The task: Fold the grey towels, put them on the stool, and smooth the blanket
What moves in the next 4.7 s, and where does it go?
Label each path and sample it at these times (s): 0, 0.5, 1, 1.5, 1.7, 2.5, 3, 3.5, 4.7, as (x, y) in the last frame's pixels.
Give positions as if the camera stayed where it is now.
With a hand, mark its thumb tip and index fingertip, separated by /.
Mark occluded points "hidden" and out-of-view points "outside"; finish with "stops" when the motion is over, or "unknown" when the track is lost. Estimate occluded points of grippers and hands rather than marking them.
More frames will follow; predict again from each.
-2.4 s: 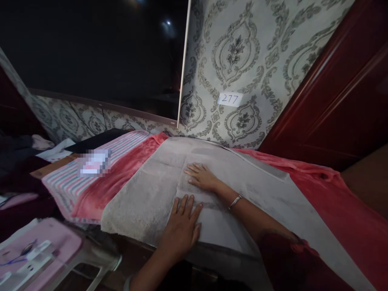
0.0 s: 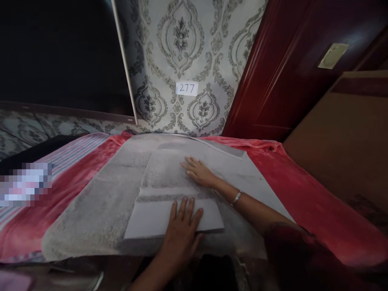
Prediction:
left hand: (198, 229)/(204, 210) (220, 240)/(221, 216) (224, 243)/(222, 216) (196, 241)/(198, 217) (184, 241)/(189, 217) (191, 244)/(190, 219) (162, 240)/(165, 219) (166, 239)/(167, 220) (195, 228)/(195, 205)
right hand: (186, 171)/(181, 163) (194, 166)/(190, 158) (197, 157)/(193, 152) (175, 181)/(168, 174) (162, 191)/(153, 183) (163, 160)/(161, 154) (147, 192)/(140, 186) (151, 160)/(149, 155) (177, 182)/(171, 172)

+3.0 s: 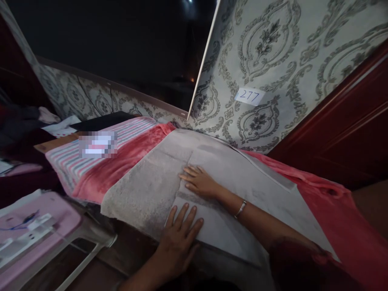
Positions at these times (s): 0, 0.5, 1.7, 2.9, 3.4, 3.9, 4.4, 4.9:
left hand: (194, 239)/(203, 221) (196, 239)/(201, 222) (228, 243)/(233, 220) (244, 257)/(252, 233) (242, 267)/(259, 244) (252, 269)/(260, 242) (216, 233)/(219, 217) (178, 202)/(181, 194)
right hand: (184, 185)/(178, 176) (189, 155)/(187, 149) (214, 186)/(209, 174) (233, 192)/(227, 181) (230, 168)/(228, 161) (237, 169)/(238, 163) (258, 234)/(254, 214) (262, 239)/(261, 216)

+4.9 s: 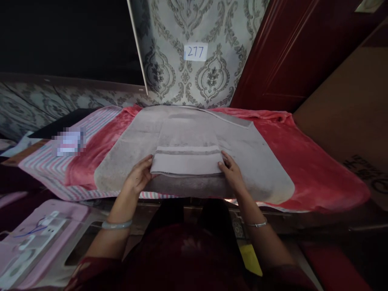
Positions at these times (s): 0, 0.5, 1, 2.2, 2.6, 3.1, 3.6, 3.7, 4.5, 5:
left hand: (153, 160)/(154, 155) (165, 165)/(166, 160) (184, 162)/(182, 157) (148, 160)/(154, 155) (159, 138)/(159, 137) (161, 138)/(157, 132) (161, 142)/(160, 133) stops
right hand: (219, 162)/(220, 150) (226, 159)/(224, 150) (221, 163)/(216, 158) unknown

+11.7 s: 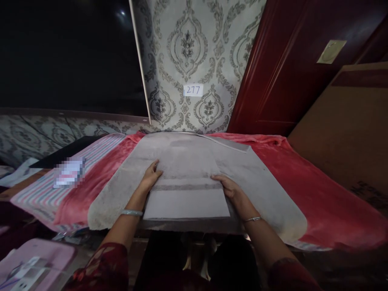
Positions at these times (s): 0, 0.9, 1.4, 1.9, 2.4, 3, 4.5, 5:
left hand: (161, 171)/(159, 159) (196, 209)/(202, 191) (197, 209)/(202, 191) (184, 214)/(189, 196) (182, 214)/(189, 196) (175, 209)/(179, 193) (213, 218)/(220, 199) (211, 221)/(221, 201)
right hand: (210, 180)/(207, 177) (186, 161)/(184, 153) (186, 158)/(185, 152) (170, 170)/(166, 163) (170, 158)/(169, 152) (159, 180)/(154, 174) (193, 170)/(189, 161) (195, 155)/(193, 150)

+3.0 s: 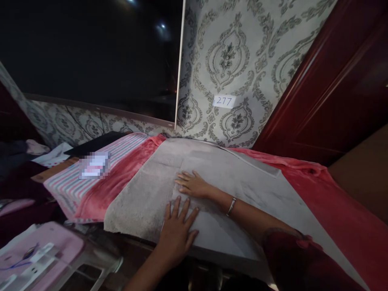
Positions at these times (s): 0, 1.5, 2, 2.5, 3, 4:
left hand: (193, 228)/(200, 210) (236, 250)/(247, 229) (232, 253)/(248, 232) (238, 252)/(249, 231) (193, 201)/(189, 185) (184, 187)/(185, 183)
right hand: (178, 189)/(173, 181) (216, 185)/(211, 174) (217, 168)/(215, 161) (237, 177)/(236, 169) (247, 203)/(245, 204) (237, 197)/(236, 197)

